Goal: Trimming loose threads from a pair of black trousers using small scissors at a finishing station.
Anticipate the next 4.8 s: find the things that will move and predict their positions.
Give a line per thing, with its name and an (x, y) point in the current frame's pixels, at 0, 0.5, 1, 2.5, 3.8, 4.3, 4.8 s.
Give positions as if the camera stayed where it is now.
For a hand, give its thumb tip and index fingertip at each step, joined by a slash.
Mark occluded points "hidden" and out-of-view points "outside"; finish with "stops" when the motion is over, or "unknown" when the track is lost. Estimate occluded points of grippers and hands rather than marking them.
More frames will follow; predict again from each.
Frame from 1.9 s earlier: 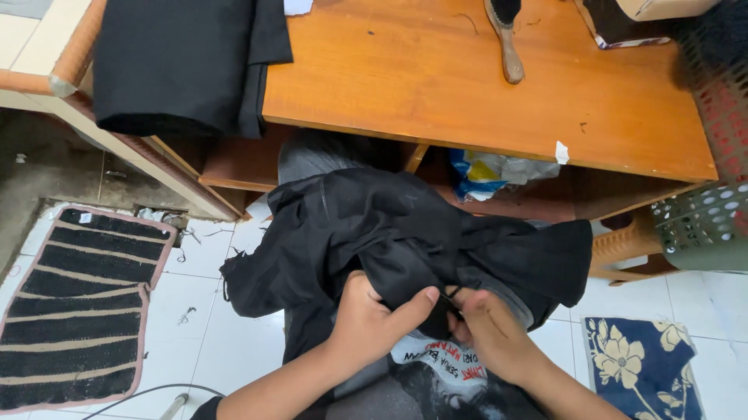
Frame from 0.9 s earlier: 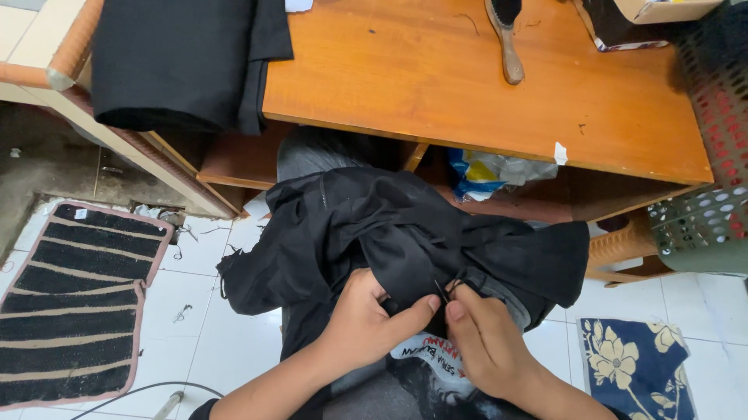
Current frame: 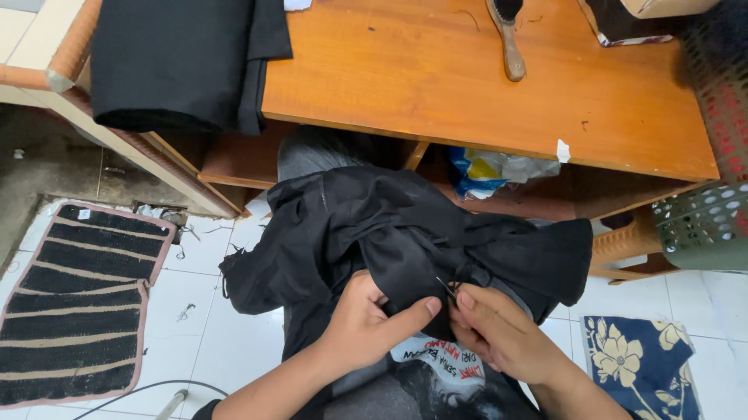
left hand: (437, 300)/(427, 310) (438, 302)/(427, 311) (435, 300)/(421, 314) (432, 298)/(409, 319) (430, 295)/(405, 316) (432, 294)/(414, 314) (431, 295)/(406, 316)
right hand: (459, 293)/(472, 331) (456, 300)/(473, 341) (454, 299)/(467, 337) (453, 296)/(455, 337) stops

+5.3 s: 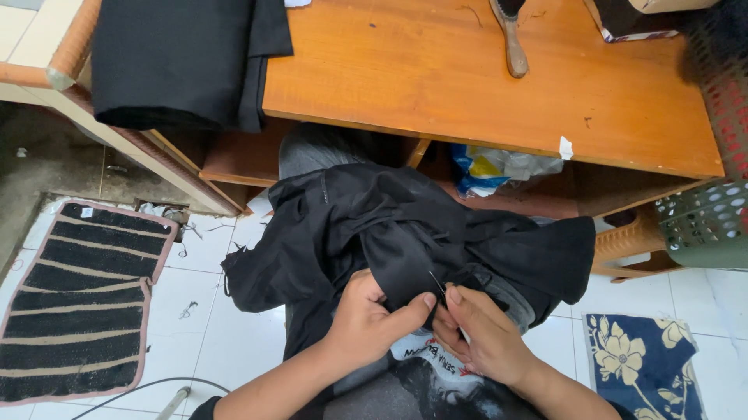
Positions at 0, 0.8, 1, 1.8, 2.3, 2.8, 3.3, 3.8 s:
small thread snips: (444, 292) (442, 293) (441, 294) (503, 287) (495, 266) (506, 233) (573, 306) (452, 289)
left hand: (432, 295)/(410, 314) (432, 303)/(411, 319) (432, 304)/(415, 319) (421, 294)/(413, 304) (424, 300)/(439, 275) (426, 293)/(411, 311) (431, 292)/(428, 288) (421, 271)/(381, 297)
right hand: (448, 288)/(452, 329) (447, 290)/(452, 332) (447, 292)/(457, 332) (487, 301)/(495, 297) (444, 278)/(479, 274) (482, 239)/(478, 245) (563, 279)/(554, 304) (455, 288)/(471, 323)

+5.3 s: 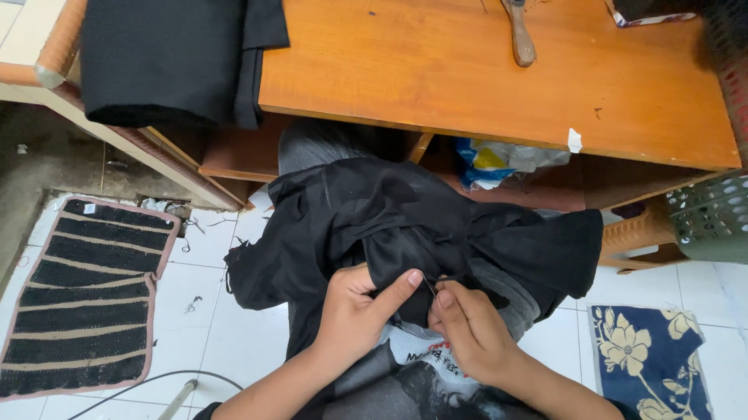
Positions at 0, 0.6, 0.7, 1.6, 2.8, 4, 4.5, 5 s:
left hand: (416, 276)/(369, 305) (412, 277)/(390, 310) (414, 276)/(382, 310) (416, 281)/(387, 311) (417, 285)/(397, 312) (417, 281)/(417, 292) (417, 282)/(423, 286) (410, 277)/(399, 301)
right hand: (439, 294)/(446, 327) (444, 289)/(450, 325) (443, 288)/(453, 323) (440, 282)/(438, 324) (439, 282)/(454, 319) (439, 278)/(452, 322) (438, 280)/(461, 314) (450, 275)/(452, 323)

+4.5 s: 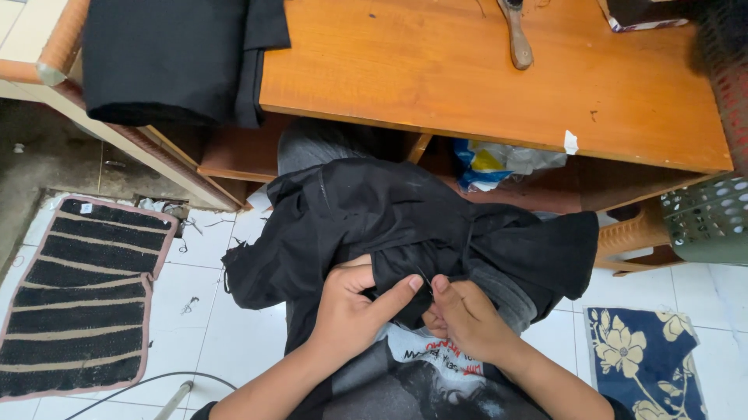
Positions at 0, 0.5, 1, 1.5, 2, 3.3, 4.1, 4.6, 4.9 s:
small thread snips: (430, 286) (441, 290) (478, 283) (499, 259) (505, 255) (497, 303) (534, 318) (456, 312) (455, 311)
left hand: (417, 280)/(422, 284) (410, 275)/(399, 298) (410, 278)/(418, 284) (410, 283)/(428, 288) (423, 296)/(439, 266) (419, 296)/(410, 318) (422, 283)/(364, 297) (429, 284)/(382, 302) (429, 284)/(384, 302)
right hand: (437, 279)/(460, 313) (449, 274)/(451, 321) (416, 287)/(471, 297) (443, 261)/(484, 272) (443, 256)/(482, 270) (428, 301)/(490, 305) (531, 334)/(515, 322) (462, 301)/(455, 340) (460, 300)/(454, 340)

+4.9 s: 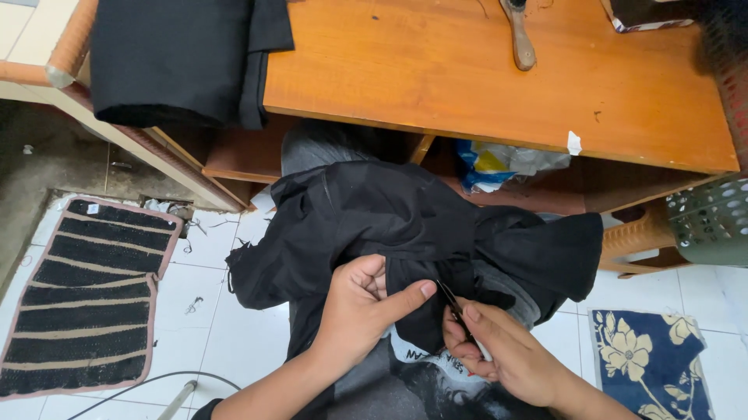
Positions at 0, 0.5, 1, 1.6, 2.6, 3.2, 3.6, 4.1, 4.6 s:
small thread snips: (457, 312) (461, 311) (448, 299) (446, 300) (454, 307) (457, 299) (512, 293) (506, 270) (511, 269)
left hand: (431, 285)/(386, 303) (435, 291)/(377, 303) (434, 294)/(397, 306) (434, 294)/(375, 307) (435, 297)/(380, 308) (426, 289)/(368, 302) (419, 284)/(360, 296) (422, 285)/(386, 305) (413, 279)/(372, 297)
right hand: (462, 301)/(456, 340) (462, 296)/(460, 338) (452, 300)/(462, 343) (450, 299)/(461, 339) (458, 296)/(465, 337) (464, 292)/(469, 331) (456, 304)/(499, 306) (454, 281)/(487, 289) (493, 273)/(499, 284)

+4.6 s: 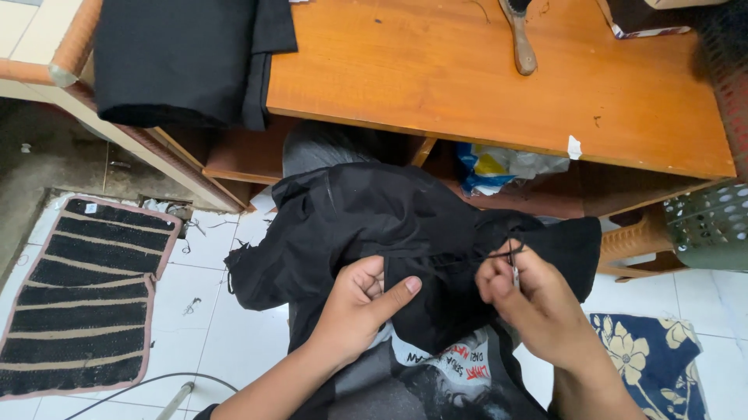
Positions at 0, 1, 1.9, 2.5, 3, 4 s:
small thread snips: (514, 271) (456, 300) (446, 300) (444, 301) (442, 297) (439, 294)
left hand: (416, 280)/(375, 298) (433, 293)/(412, 296) (434, 294)/(416, 295) (430, 291)/(386, 302) (429, 289)/(380, 299) (429, 294)/(394, 308)
right hand: (496, 274)/(502, 286) (459, 292)/(465, 332) (452, 289)/(454, 328) (453, 293)/(457, 327) (449, 290)/(453, 326) (445, 289)/(457, 328)

